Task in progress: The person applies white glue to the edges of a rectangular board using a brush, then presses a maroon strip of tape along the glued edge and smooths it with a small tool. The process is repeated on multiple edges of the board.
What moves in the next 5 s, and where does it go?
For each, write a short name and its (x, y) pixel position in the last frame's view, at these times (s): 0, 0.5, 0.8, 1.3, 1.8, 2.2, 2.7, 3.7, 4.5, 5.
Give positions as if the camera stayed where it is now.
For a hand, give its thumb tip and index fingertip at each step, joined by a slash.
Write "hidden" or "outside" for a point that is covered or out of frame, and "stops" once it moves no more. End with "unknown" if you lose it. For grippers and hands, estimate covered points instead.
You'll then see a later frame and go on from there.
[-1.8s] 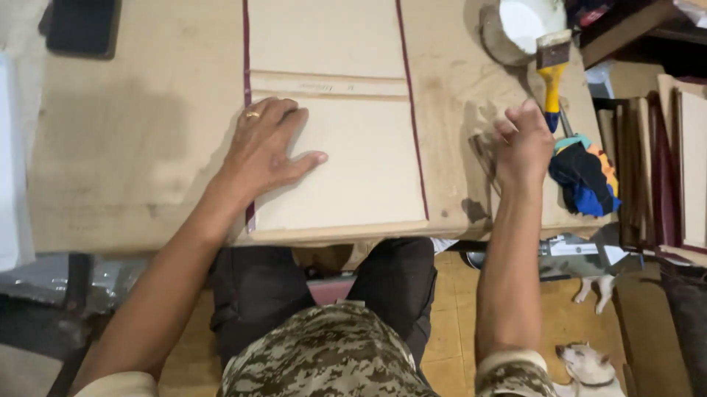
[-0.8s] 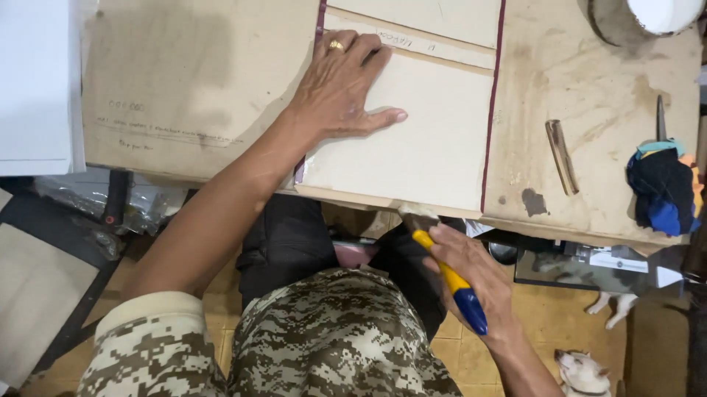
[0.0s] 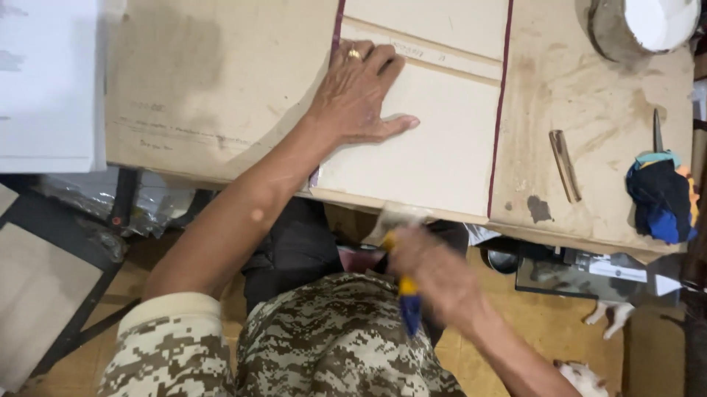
yellow and blue handled brush: (405, 270) (397, 254) (366, 253) (349, 259) (310, 287) (321, 248) (284, 276) (539, 263) (453, 295) (484, 276)
right hand: (401, 286)/(393, 265) (387, 269)/(378, 251) (374, 253)/(356, 247) (336, 270)/(329, 269) (306, 288)/(305, 268) (317, 256)/(309, 244) (282, 276)/(285, 255) (511, 256)/(518, 255) (444, 296)/(447, 276) (473, 282)/(472, 270)

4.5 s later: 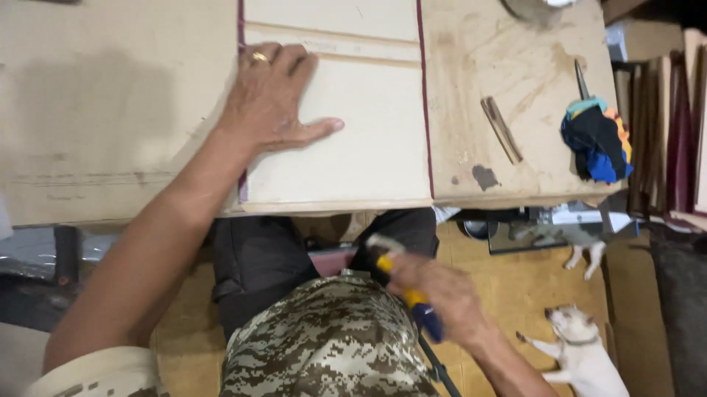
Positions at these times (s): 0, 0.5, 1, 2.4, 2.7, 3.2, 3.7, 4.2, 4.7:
book cover board with maroon edges: (334, 46) (332, 50) (333, 47) (320, 52) (321, 46) (322, 47) (328, 49) (332, 45) (332, 45)
yellow and blue handled brush: (405, 287) (436, 261) (451, 250) (269, 288) (217, 312) (192, 289) (479, 241) (587, 60) (563, 54)
left hand: (337, 126)/(309, 67) (335, 127)/(311, 65) (337, 126)/(312, 64) (338, 123)/(307, 63) (338, 122)/(309, 62) (341, 121)/(310, 61) (337, 127)/(310, 67) (300, 178)/(284, 115) (305, 224)/(293, 184)
right hand: (403, 287)/(400, 268) (428, 267)/(426, 255) (425, 257)/(430, 248) (304, 268)/(302, 252) (267, 288)/(269, 271) (253, 271)/(243, 261) (467, 232)/(474, 233) (595, 66)/(586, 63) (480, 142)/(470, 140)

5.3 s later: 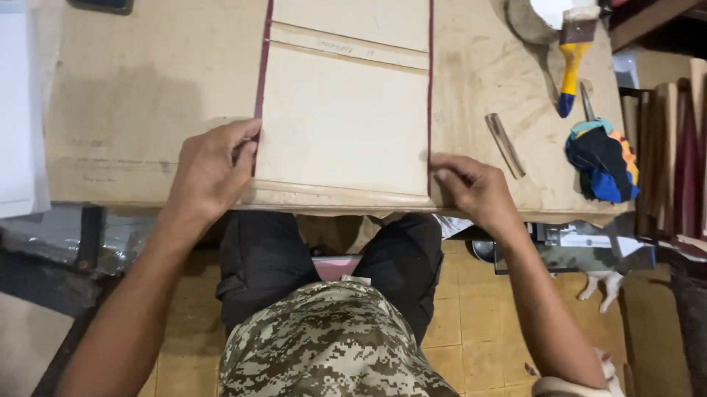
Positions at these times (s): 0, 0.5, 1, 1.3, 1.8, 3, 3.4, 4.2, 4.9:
book cover board with maroon edges: (348, 49) (348, 46) (330, 49) (330, 48) (333, 46) (359, 29) (390, 133) (353, 46) (347, 35)
left hand: (254, 146)/(259, 126) (242, 183)/(260, 169) (243, 181)/(256, 177) (251, 179)/(246, 184) (260, 191)/(256, 191) (277, 136)/(267, 130) (273, 136)/(264, 146) (290, 151)/(276, 119) (386, 180)/(372, 123)
right hand: (436, 174)/(426, 160) (437, 202)/(430, 187) (437, 181)/(431, 173) (434, 169)/(431, 161) (430, 164)/(431, 163) (425, 142)/(424, 132) (446, 173)/(436, 165) (431, 159)/(431, 159) (489, 160)/(493, 139)

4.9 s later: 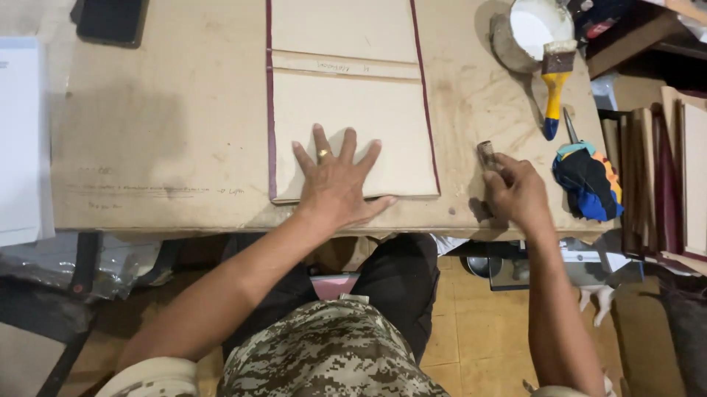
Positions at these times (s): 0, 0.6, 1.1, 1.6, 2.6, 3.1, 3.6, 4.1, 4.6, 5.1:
book cover board with maroon edges: (346, 67) (342, 63) (340, 66) (342, 68) (326, 68) (326, 71) (324, 70) (336, 63) stops
flat wooden smoothing stick: (492, 168) (436, 166) (440, 176) (378, 209) (374, 183) (334, 201) (347, 192) (470, 184) (386, 191) (303, 204)
left hand: (385, 203)/(370, 148) (381, 188)/(384, 152) (373, 172)/(380, 147) (361, 152)/(371, 128) (277, 210)/(282, 168) (270, 202)/(286, 164) (267, 202)/(285, 163) (270, 205)/(285, 164) (276, 199)/(284, 162) (274, 200)/(285, 162)
right hand: (482, 182)/(486, 162) (432, 174)/(430, 159) (431, 192)/(433, 178) (381, 218)/(374, 192) (371, 205)/(370, 187) (336, 223)/(336, 206) (345, 218)/(345, 185) (462, 192)/(468, 178) (384, 208)/(384, 186) (314, 219)/(316, 206)

